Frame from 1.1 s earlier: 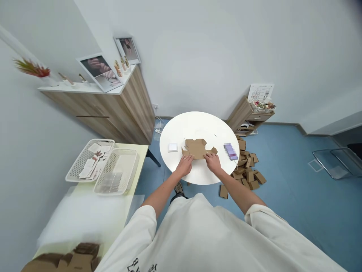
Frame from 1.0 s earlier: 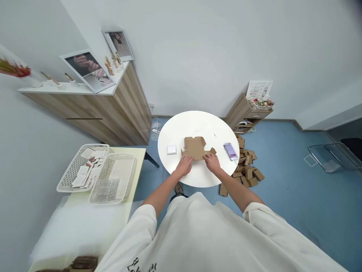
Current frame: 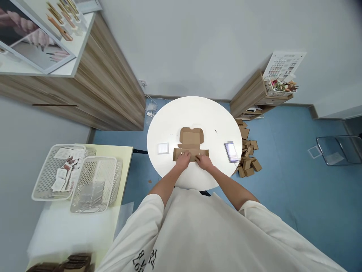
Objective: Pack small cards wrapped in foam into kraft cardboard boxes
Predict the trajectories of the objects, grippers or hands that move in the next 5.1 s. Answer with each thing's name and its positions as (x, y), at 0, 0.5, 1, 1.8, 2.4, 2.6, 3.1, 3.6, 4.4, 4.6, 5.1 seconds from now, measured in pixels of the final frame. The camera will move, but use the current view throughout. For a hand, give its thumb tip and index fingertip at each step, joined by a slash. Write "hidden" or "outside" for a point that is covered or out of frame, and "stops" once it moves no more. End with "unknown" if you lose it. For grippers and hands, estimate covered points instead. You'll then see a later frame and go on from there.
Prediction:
left hand: (188, 161)/(191, 155) (188, 160)/(192, 152) (189, 160)/(191, 156) (179, 158)/(180, 151) (186, 159)/(186, 152) (184, 161)/(186, 155) (185, 162)/(184, 158) (184, 161)/(188, 150) stops
right hand: (198, 159)/(197, 158) (205, 141)/(201, 144) (195, 158)/(195, 147) (195, 161)/(195, 148) (195, 161)/(195, 147) (195, 162)/(195, 147) (196, 162)/(195, 147) (198, 161)/(198, 147) (198, 158)/(201, 154) (196, 160)/(198, 154) (197, 162)/(198, 158)

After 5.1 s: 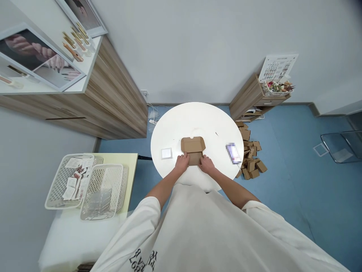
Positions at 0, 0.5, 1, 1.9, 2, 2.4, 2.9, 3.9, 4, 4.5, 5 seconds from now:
white foam-wrapped packet: (166, 153) (166, 153) (167, 153) (195, 158) (195, 157) (195, 157) (194, 158) hidden hidden hidden hidden
left hand: (187, 165)/(190, 156) (185, 161)/(186, 154) (168, 155)/(161, 154) (191, 160)/(192, 155) (192, 163)/(195, 160) (191, 162)/(194, 159) (182, 144)/(184, 145) (187, 166)/(186, 155) (188, 165)/(186, 153) (184, 151)/(184, 148) (184, 152)/(185, 147)
right hand: (199, 165)/(201, 161) (203, 164)/(198, 152) (203, 163)/(198, 152) (203, 163)/(197, 150) (203, 163)/(198, 150) (202, 161)/(200, 152) (206, 144)/(203, 143) (202, 163)/(202, 154) (202, 164)/(202, 152) (204, 152)/(203, 147) (203, 152)/(201, 147)

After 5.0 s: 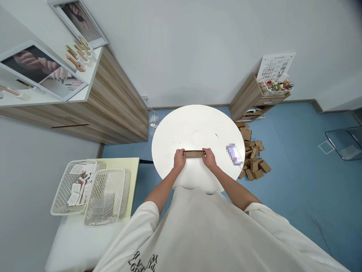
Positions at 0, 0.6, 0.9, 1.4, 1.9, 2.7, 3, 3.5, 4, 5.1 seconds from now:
kraft cardboard box: (194, 154) (193, 154) (194, 155) (192, 164) (198, 162) (279, 154) (276, 155) hidden hidden hidden
left hand: (184, 154)/(186, 150) (185, 162)/(184, 151) (186, 156)/(186, 150) (185, 170)/(183, 164) (192, 169)/(191, 161) (275, 170)/(275, 157) (259, 169)/(259, 157) (221, 179)/(217, 167) (158, 211)/(152, 200) (98, 217)/(96, 204)
right hand: (204, 154)/(201, 149) (200, 159)/(203, 149) (204, 152)/(203, 151) (203, 168)/(203, 164) (208, 169)/(207, 164) (290, 169)/(291, 163) (274, 168)/(270, 162) (242, 168)/(237, 163) (172, 196)/(169, 191) (106, 200)/(104, 197)

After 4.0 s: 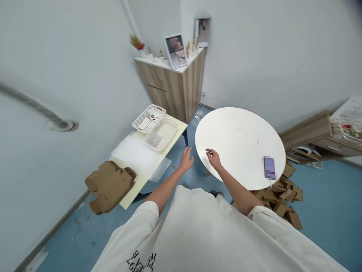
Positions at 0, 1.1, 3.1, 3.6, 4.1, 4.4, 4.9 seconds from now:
small clear plastic case: hidden (162, 141) (224, 158) stops
left hand: (193, 157)/(192, 148) (155, 140)/(157, 133) (221, 156)/(222, 157) (224, 155)/(228, 150) (224, 155)/(226, 150) (225, 152)/(226, 150) (226, 150)/(226, 149)
right hand: (208, 153)/(206, 150) (161, 136)/(160, 134) (232, 157)/(231, 155) (232, 161)/(234, 159) (231, 158)/(231, 155) (233, 155)/(230, 154) (232, 155)/(228, 154)

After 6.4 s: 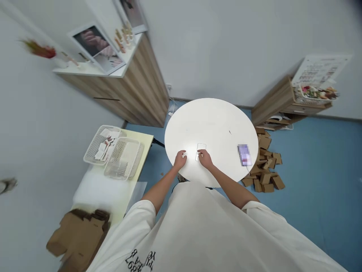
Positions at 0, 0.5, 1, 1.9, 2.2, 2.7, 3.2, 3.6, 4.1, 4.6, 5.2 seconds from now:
small card of press-on nails: hidden hidden hidden (100, 141) (106, 133) (176, 143) (202, 156) (200, 156) (200, 156) (199, 153) (198, 153)
left hand: (186, 157)/(186, 152) (144, 159)/(144, 154) (105, 148)/(105, 145) (104, 142)/(100, 138) (111, 133)/(109, 130) (174, 139)/(178, 145) (195, 158)/(195, 156) (196, 156)/(195, 154) (198, 149)/(196, 144) (194, 156)/(196, 149) (192, 168)/(198, 160)
right hand: (200, 154)/(197, 152) (157, 155)/(153, 154) (122, 151)/(121, 152) (114, 147)/(113, 149) (121, 145)/(121, 142) (179, 143)/(180, 143) (206, 155)/(204, 154) (205, 153)/(204, 152) (208, 145)/(206, 145) (207, 149)/(204, 149) (203, 166)/(201, 157)

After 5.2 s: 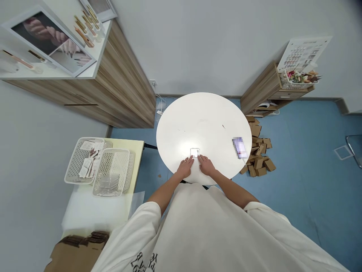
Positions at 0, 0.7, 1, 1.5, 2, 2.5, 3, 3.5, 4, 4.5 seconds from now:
small clear plastic case: (195, 153) (186, 150) stops
small card of press-on nails: (195, 153) (186, 150) stops
thin white foam sheet: hidden hidden hidden (95, 210) (95, 210) (97, 210) (102, 217) (104, 219) (108, 218) (110, 223)
left hand: (190, 170)/(196, 161) (183, 165)/(185, 156) (179, 169)/(181, 163) (152, 194)/(155, 190) (115, 226)/(116, 217) (108, 228)/(109, 219) (105, 235)/(107, 229) (108, 237)/(108, 231) (96, 236)/(100, 234) (122, 241)/(126, 237)
right hand: (201, 166)/(198, 156) (191, 162)/(188, 153) (190, 162)/(186, 156) (162, 186)/(158, 184) (132, 224)/(129, 222) (128, 228)/(126, 224) (115, 227)/(114, 222) (113, 228)/(113, 225) (119, 224)/(122, 213) (120, 220)/(123, 217)

